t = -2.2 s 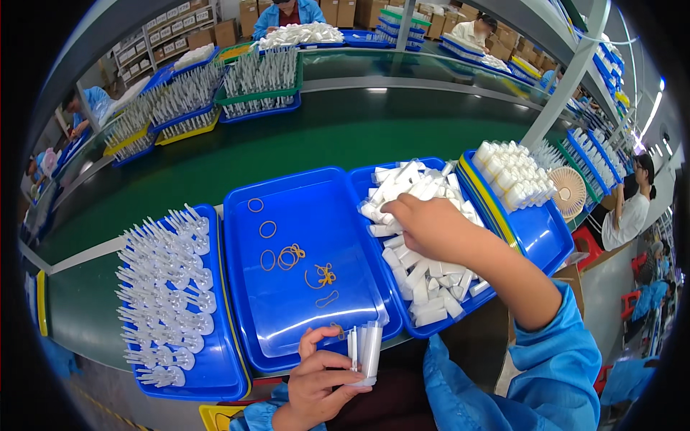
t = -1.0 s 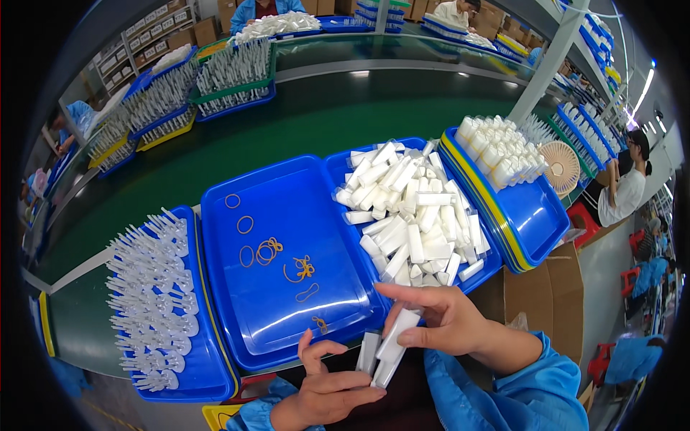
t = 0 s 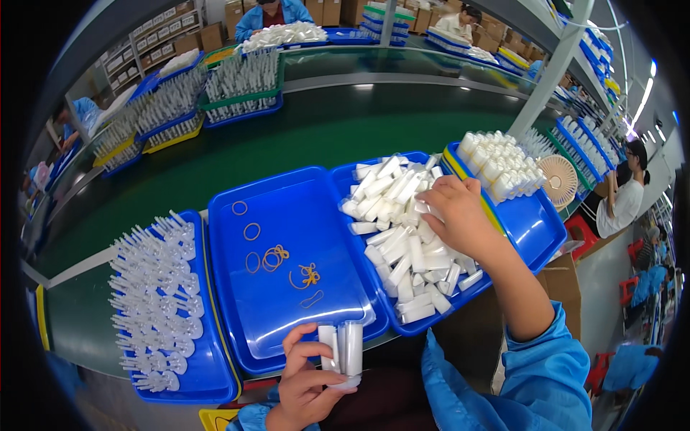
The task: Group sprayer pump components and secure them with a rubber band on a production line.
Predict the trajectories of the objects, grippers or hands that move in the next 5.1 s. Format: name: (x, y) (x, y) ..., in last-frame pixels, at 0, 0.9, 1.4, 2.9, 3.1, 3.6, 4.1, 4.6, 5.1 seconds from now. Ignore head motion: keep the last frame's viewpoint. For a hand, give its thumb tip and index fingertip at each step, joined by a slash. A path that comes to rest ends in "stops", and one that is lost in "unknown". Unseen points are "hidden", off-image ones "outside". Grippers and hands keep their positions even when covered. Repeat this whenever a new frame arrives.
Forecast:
white pronged holder assembly: (343, 358) (365, 367) (367, 385) (277, 361) (271, 365) (286, 410) (313, 361) (360, 368) (430, 319)
orange rubber band: (251, 231) (251, 231) (251, 231) (251, 231) (254, 244) (301, 371) (327, 419) (394, 378) (467, 311)
white wedge in clear sleeve: (427, 209) (376, 335) (375, 363) hidden hidden hidden hidden hidden hidden
left hand: (358, 387)/(343, 381) (372, 398)/(375, 393) (372, 404)/(365, 399) (314, 364)/(298, 354) (303, 366)/(286, 357) outside/(310, 415) (348, 375)/(273, 304) (363, 365)/(345, 343) (406, 387)/(429, 426)
right hand: (430, 215)/(422, 198) (381, 332)/(356, 304) (377, 364)/(354, 336) (263, 232)/(262, 226) (266, 240)/(266, 234) (337, 338)/(335, 333) outside (365, 387)/(352, 351) (436, 337)/(450, 304)

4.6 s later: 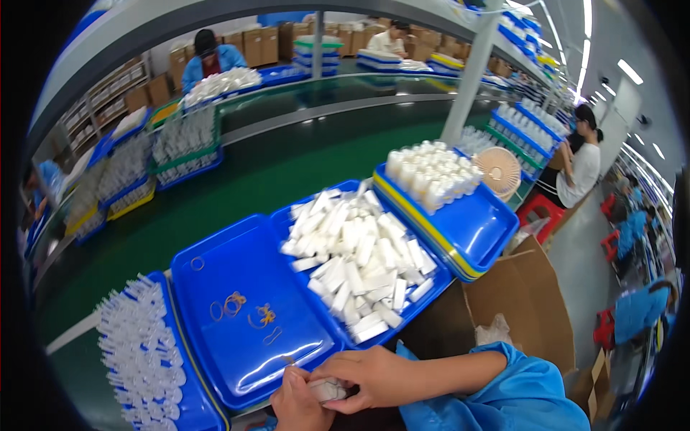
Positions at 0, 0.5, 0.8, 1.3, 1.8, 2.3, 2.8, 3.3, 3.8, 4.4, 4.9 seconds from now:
white pronged holder assembly: (327, 390) (369, 338) (462, 209) (447, 203) (442, 212) stops
white pronged holder assembly: hidden hidden hidden hidden (148, 409) (274, 394) (311, 387) (321, 401) (336, 408) (289, 391) (314, 381)
orange rubber band: (330, 393) (385, 325) hidden hidden hidden hidden hidden hidden hidden hidden hidden
white wedge in clear sleeve: hidden hidden hidden hidden (296, 243) (321, 314) (334, 339) (359, 368) (341, 398) (293, 381) (325, 374)
white wedge in clear sleeve: hidden hidden hidden hidden hidden hidden hidden hidden hidden (309, 267) (318, 323)
left hand: (333, 387)/(309, 369) (372, 401)/outside (267, 426)/outside (187, 421)/(173, 406) (164, 420)/(151, 406) (279, 415)/(268, 404) (306, 406)/(300, 395) (318, 419)/(314, 411) (330, 423)/(323, 417) (302, 411)/(283, 406) (323, 405)/(322, 403)
right hand: (332, 406)/(312, 375) (383, 352)/(387, 320) (458, 207)/(474, 187) (436, 203)/(453, 172) (297, 253)/(295, 239) (323, 282)/(319, 265) (339, 316)/(318, 302) (366, 354)/(344, 334) (348, 388)/(325, 371) (310, 277)/(306, 257) (319, 302)/(301, 283)

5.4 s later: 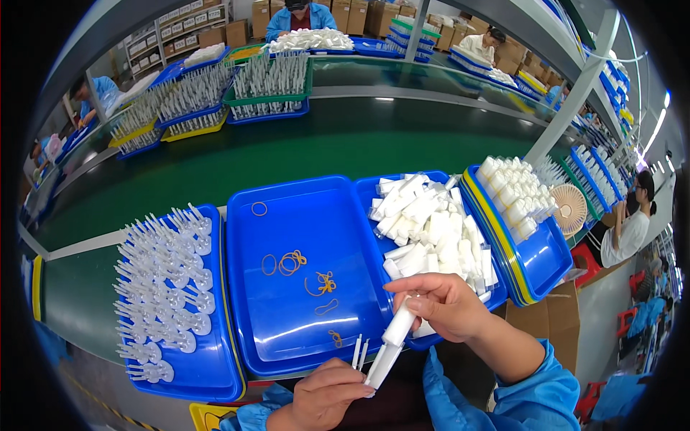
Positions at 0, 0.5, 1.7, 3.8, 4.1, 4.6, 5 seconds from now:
white pronged holder assembly: (370, 366) (380, 375) (370, 368) (368, 370) (371, 375) (375, 391) (361, 390)
white wedge in clear sleeve: (401, 321) (394, 372) hidden hidden hidden hidden hidden
white wedge in clear sleeve: hidden hidden hidden (396, 318) (388, 332) (392, 366) (374, 384)
left hand: (367, 393)/(370, 391) (368, 401)/(375, 404) (369, 393)/(372, 397) (375, 401)/(373, 394) (374, 406)/(373, 399) (376, 420)/(374, 409) (368, 404)/(322, 401)
right hand: (408, 304)/(388, 287) (409, 360)/(388, 342) (402, 324)/(379, 287) (393, 327)/(369, 287) (380, 333)/(370, 320) (383, 368)/(386, 356) (368, 391)/(365, 378)

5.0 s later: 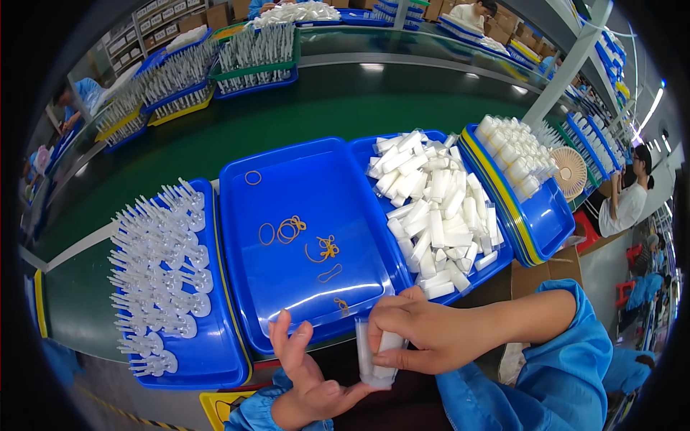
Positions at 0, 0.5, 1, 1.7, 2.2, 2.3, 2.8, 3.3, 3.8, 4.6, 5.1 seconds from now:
white pronged holder assembly: (375, 361) (328, 375) (323, 353) (295, 399) (357, 342) (334, 341) (374, 345) (498, 261) (534, 183) stops
white pronged holder assembly: (155, 364) (155, 364) (155, 364) (155, 364) (155, 364) (155, 364) (155, 364) hidden hidden (206, 351) (351, 343)
orange rubber band: (252, 178) (252, 178) (259, 178) (367, 386) (353, 401) (361, 399) (440, 336) (507, 257) hidden hidden hidden
white wedge in clear sleeve: hidden hidden hidden hidden hidden hidden hidden hidden hidden (392, 164) (411, 235)
left hand: (382, 376)/(336, 376) (362, 412)/(356, 351) (358, 372)/(339, 354) outside/(320, 421) (369, 352)/(295, 283) (366, 358)/(289, 280) (383, 338)/(355, 322) (372, 392)/(362, 397) (187, 343)/(180, 323) (219, 369)/(206, 365) (350, 370)/(338, 353)
right hand: (382, 362)/(378, 347) (324, 381)/(291, 371) (265, 186)/(269, 179) (394, 348)/(402, 364) outside/(369, 417) outside (386, 368)/(366, 321) (510, 276)/(522, 238) (533, 177)/(540, 173) (405, 184)/(397, 166) (415, 243)/(419, 229)

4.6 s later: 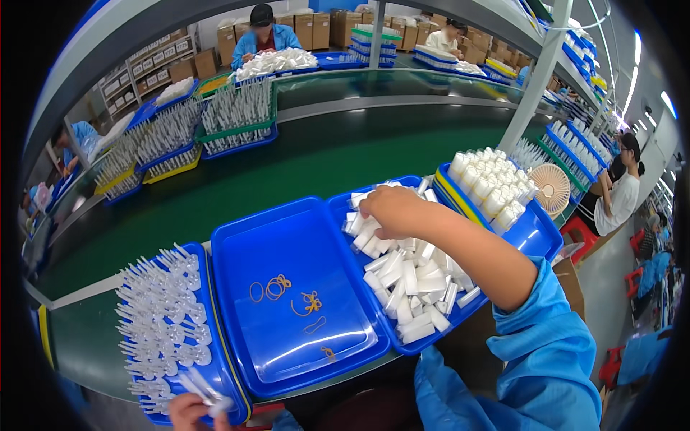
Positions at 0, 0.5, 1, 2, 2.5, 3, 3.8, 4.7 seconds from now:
white pronged holder assembly: (207, 395) (330, 388) (277, 385) (322, 396) (353, 388) (375, 387) (378, 398) (357, 375)
white wedge in clear sleeve: (367, 215) (376, 291) hidden hidden (439, 376) (400, 340) (397, 390) (368, 369)
left hand: (219, 411)/(207, 407) (332, 411)/(321, 397) (279, 403)/(263, 394) (325, 411)/(307, 402) (354, 410)/(348, 403) (376, 411)/(383, 409) (380, 419)/(383, 416) (364, 400)/(363, 399)
right hand: (380, 233)/(371, 217) (382, 297)/(382, 286) (383, 416)/(395, 410) (353, 359)/(343, 350) (428, 372)/(414, 345) (401, 324)/(379, 296) (399, 389)/(382, 356) (390, 284)/(380, 238)

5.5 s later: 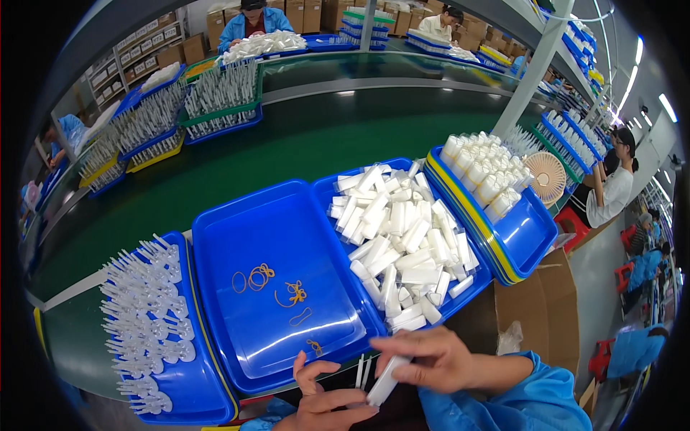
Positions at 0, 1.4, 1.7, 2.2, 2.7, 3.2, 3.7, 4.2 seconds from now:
white pronged holder assembly: (371, 384) (374, 383) (368, 384) (384, 406) (343, 373) (335, 370) (356, 376) (362, 379)
white wedge in clear sleeve: hidden (375, 334) (384, 343) (398, 396) hidden hidden hidden hidden
white wedge in clear sleeve: hidden hidden hidden hidden (362, 260) (371, 232) (366, 323) (372, 337)
left hand: (373, 407)/(365, 406) (369, 413)/(363, 405) (362, 411)/(363, 410) (378, 429)/(372, 424) (350, 399)/(335, 393) (347, 400)/(335, 395) (362, 405)/(360, 402) (367, 409)/(368, 401)
right hand: (395, 373)/(371, 339) (383, 329)/(353, 339) (403, 337)/(379, 332) (420, 382)/(408, 381) (363, 306)/(363, 278) (363, 250)/(359, 231) (367, 318)/(339, 286) (371, 325)/(345, 305)

